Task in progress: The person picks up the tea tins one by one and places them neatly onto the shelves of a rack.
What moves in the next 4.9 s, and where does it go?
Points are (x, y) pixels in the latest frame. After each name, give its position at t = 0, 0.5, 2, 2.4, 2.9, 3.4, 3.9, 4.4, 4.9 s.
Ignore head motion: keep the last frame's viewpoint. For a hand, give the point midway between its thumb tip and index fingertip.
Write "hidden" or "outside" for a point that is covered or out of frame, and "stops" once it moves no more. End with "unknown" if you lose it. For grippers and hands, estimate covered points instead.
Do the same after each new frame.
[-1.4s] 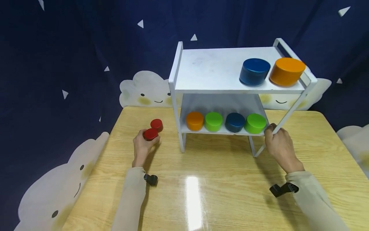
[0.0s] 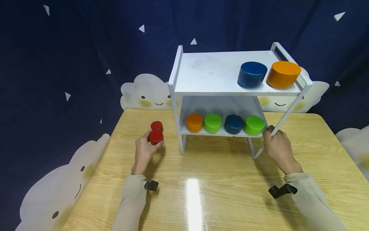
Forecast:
red round tea tin: (156, 137) (158, 138) (172, 141) (177, 139) (187, 134) (195, 124) (203, 113) (215, 100) (220, 82)
left hand: (161, 137) (163, 137) (176, 140) (182, 138) (192, 132) (199, 123) (208, 112) (220, 98) (226, 82)

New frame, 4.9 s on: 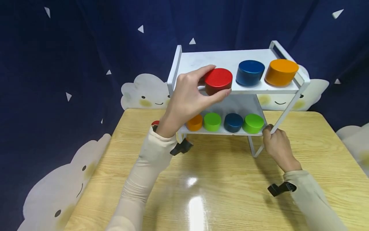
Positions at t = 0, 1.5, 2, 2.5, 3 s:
red round tea tin: (219, 81) (220, 73) stops
left hand: (224, 81) (225, 72) stops

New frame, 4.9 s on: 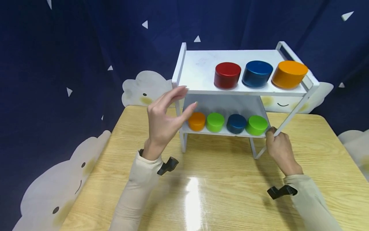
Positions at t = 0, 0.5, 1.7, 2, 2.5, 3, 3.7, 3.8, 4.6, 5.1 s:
red round tea tin: (157, 124) (157, 124) (158, 126) (157, 126) (157, 126) (157, 123) (160, 113) (161, 112) (161, 105) (161, 106)
left hand: (191, 96) (161, 100) (162, 124) (161, 124) (161, 124) (162, 122) (166, 113) (166, 112) (166, 103) (167, 104)

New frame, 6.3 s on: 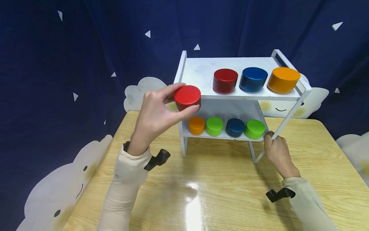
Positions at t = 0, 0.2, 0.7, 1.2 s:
red round tea tin: (188, 98) (192, 91) (197, 73) (196, 74)
left hand: (194, 98) (198, 92) (203, 73) (203, 73)

